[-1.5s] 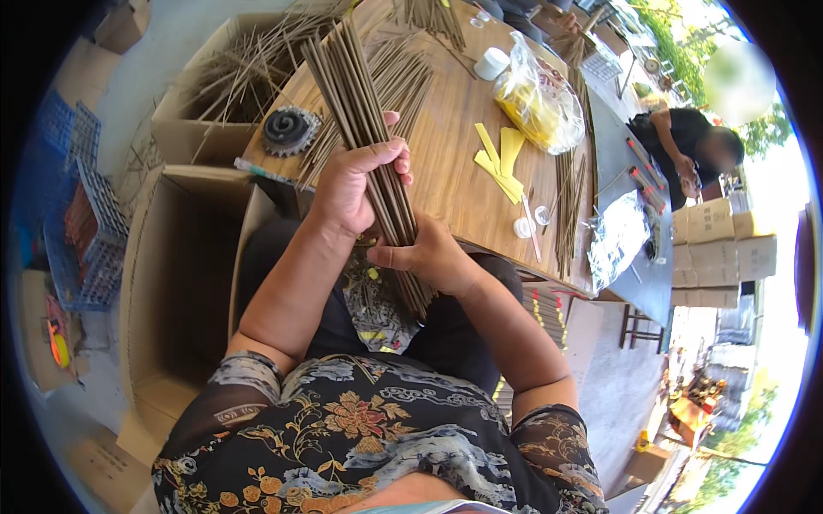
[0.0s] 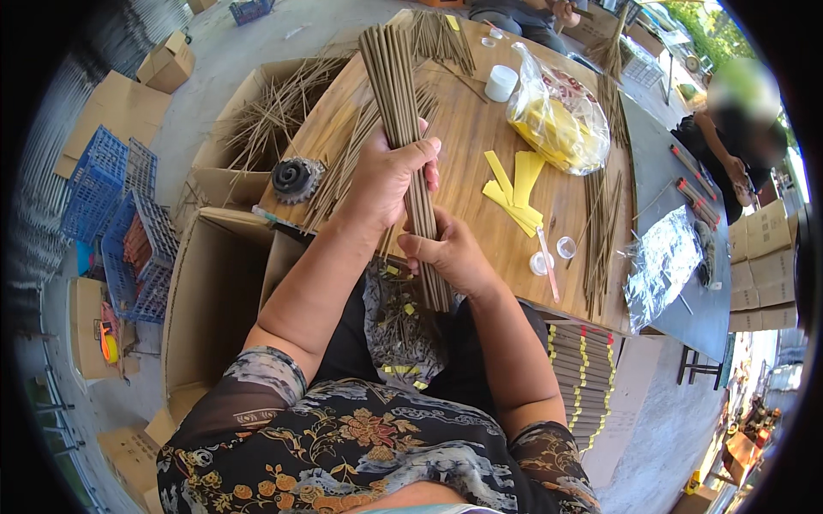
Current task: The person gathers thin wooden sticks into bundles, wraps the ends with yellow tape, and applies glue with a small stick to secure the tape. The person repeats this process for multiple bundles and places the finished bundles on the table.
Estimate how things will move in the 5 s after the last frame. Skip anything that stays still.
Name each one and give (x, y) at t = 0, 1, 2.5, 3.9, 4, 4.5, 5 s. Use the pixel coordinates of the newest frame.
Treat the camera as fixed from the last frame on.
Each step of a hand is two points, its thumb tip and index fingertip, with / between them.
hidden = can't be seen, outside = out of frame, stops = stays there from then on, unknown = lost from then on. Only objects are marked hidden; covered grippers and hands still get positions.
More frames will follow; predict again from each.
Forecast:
bundle of thin wooden sticks: (411, 173) (397, 172) (435, 136) (433, 147) (430, 147) (430, 143) (420, 136)
left hand: (437, 143)/(432, 127) (418, 128)/(419, 123) (466, 167)/(451, 169) (474, 169)/(457, 174) (469, 168)/(451, 170) (469, 167)/(452, 168) (457, 158)/(445, 159)
right hand: (404, 245)/(406, 234) (398, 255)/(405, 246) (419, 214)/(427, 190) unknown

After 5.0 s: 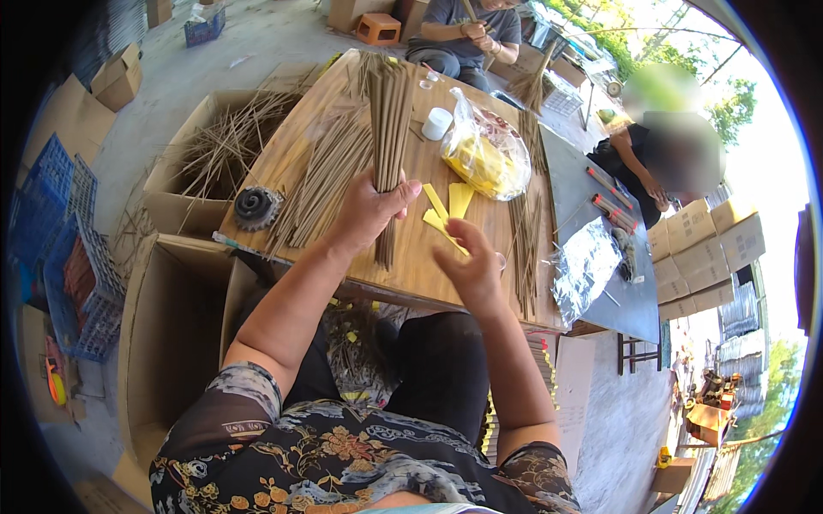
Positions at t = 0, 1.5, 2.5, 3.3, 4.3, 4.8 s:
bundle of thin wooden sticks: (387, 170) (353, 204) (323, 194) (408, 165) (364, 213) (366, 228)
left hand: (417, 188)/(406, 189) (351, 159)/(363, 174) (320, 143)/(320, 152) (434, 198)/(422, 198) (378, 162)/(372, 181) (374, 164)/(370, 184)
right hand: (435, 251)/(453, 221) (372, 217)/(384, 227) (342, 203)/(345, 210) (374, 229)/(389, 206) (346, 257)/(355, 261) (355, 259)/(359, 267)

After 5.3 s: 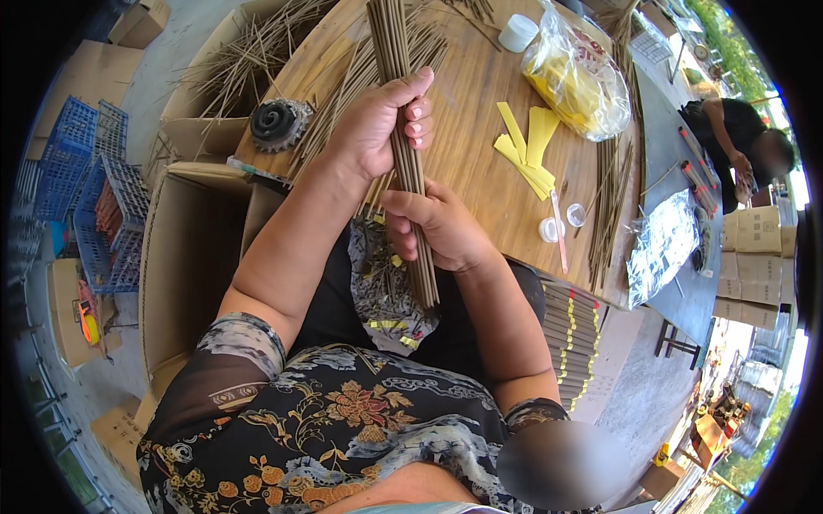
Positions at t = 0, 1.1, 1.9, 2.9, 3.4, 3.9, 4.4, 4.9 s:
bundle of thin wooden sticks: (406, 154) (402, 154) (402, 142) (424, 132) (426, 136) (384, 153) (375, 153) (364, 153)
left hand: (424, 70)/(415, 91) (408, 64)/(409, 90) (426, 88)/(420, 104) (412, 93)/(405, 107) (306, 3)/(282, 7) (380, 80)/(397, 105) (375, 76)/(381, 106) (357, 67)/(361, 96)
right hand: (388, 195)/(395, 208) (387, 200)/(403, 213) (387, 193)/(398, 201) (398, 181)/(402, 184) (393, 192)/(408, 204) (375, 212)/(397, 228) (379, 209)/(396, 166) (385, 228)/(406, 211)

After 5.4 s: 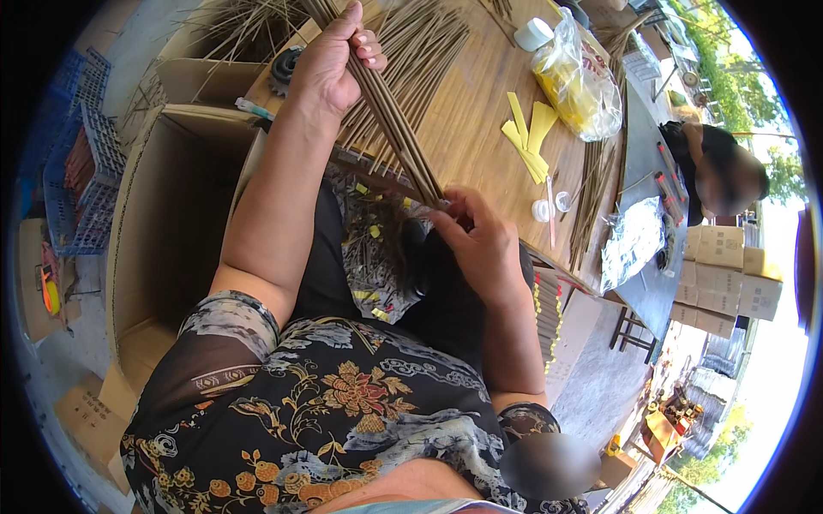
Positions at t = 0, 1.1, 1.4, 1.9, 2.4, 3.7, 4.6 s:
bundle of thin wooden sticks: (373, 90) (407, 106) (412, 120) (409, 136) stops
left hand: (346, 8)/(349, 33) (426, 45)/(416, 71) (440, 70)/(431, 88) (436, 66)/(428, 84) (436, 64)/(424, 84) (440, 70)/(425, 85) (434, 58)/(426, 76)
right hand: (439, 217)/(451, 204) (403, 149)/(399, 155) (394, 172)/(406, 182) (387, 175)/(395, 187) stops

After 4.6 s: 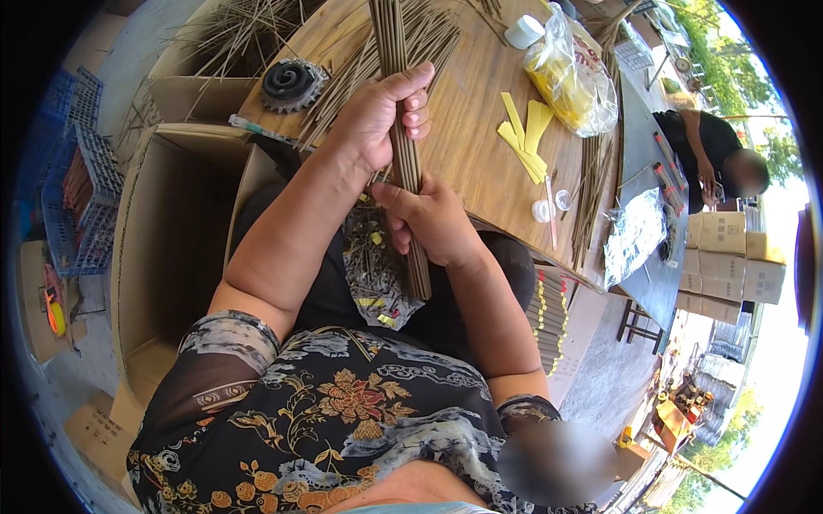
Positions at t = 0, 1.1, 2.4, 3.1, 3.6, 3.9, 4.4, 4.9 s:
bundle of thin wooden sticks: (403, 144) (395, 124) (387, 128) (391, 108) (397, 109) (399, 113) (347, 89) (381, 113)
small bunch of thin wooden sticks: hidden hidden hidden hidden hidden hidden (450, 178) (447, 114)
left hand: (426, 66)/(420, 84) (420, 61)/(407, 84) (407, 51)/(408, 66) (414, 54)/(403, 83) (422, 61)/(417, 87) (422, 61)/(417, 85) (331, 14)/(333, 47) (388, 37)/(374, 68)
right hand: (380, 189)/(392, 202) (419, 174)/(429, 176) (364, 182)/(375, 191) (391, 168)/(411, 154) (410, 160)/(426, 164) (409, 160)/(418, 161) (476, 244)/(484, 245) (466, 92)/(462, 101)

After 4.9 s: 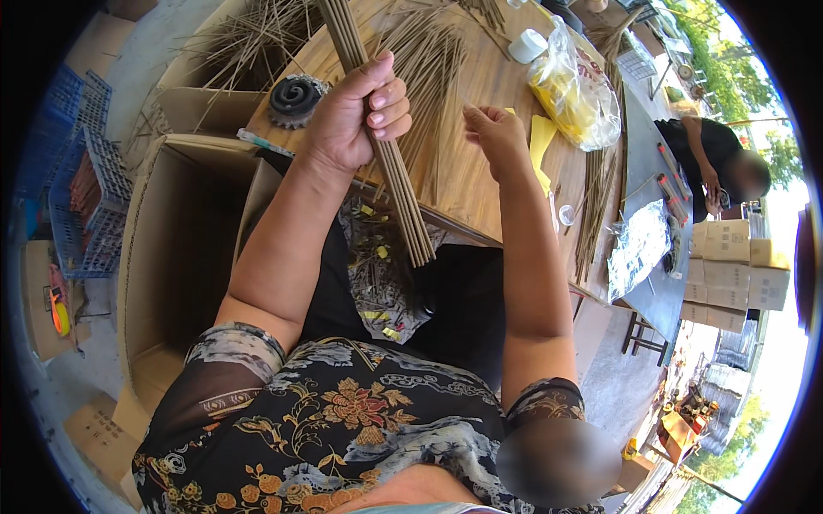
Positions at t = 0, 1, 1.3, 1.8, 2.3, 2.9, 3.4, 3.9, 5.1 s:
bundle of thin wooden sticks: (379, 131) (375, 119) (376, 119) (363, 117) (367, 120) (358, 105) (358, 110) (356, 109) (380, 116)
single thin wooden stick: hidden hidden hidden (442, 103) (492, 102) hidden hidden hidden hidden
left hand: (385, 55)/(372, 87) (368, 48)/(372, 82) (379, 57)/(370, 98) (350, 39)/(351, 76) (355, 42)/(358, 78) (350, 42)/(357, 71) (344, 43)/(357, 66) (343, 42)/(354, 65) (402, 68)/(400, 78)
right hand: (464, 106)/(461, 115) (399, 192)/(423, 193) (385, 184)/(412, 182) (428, 145)/(440, 152) (473, 141)/(473, 149) (430, 198)/(435, 184) (428, 207)/(423, 183) (423, 212)/(417, 188) (372, 195)/(389, 211)

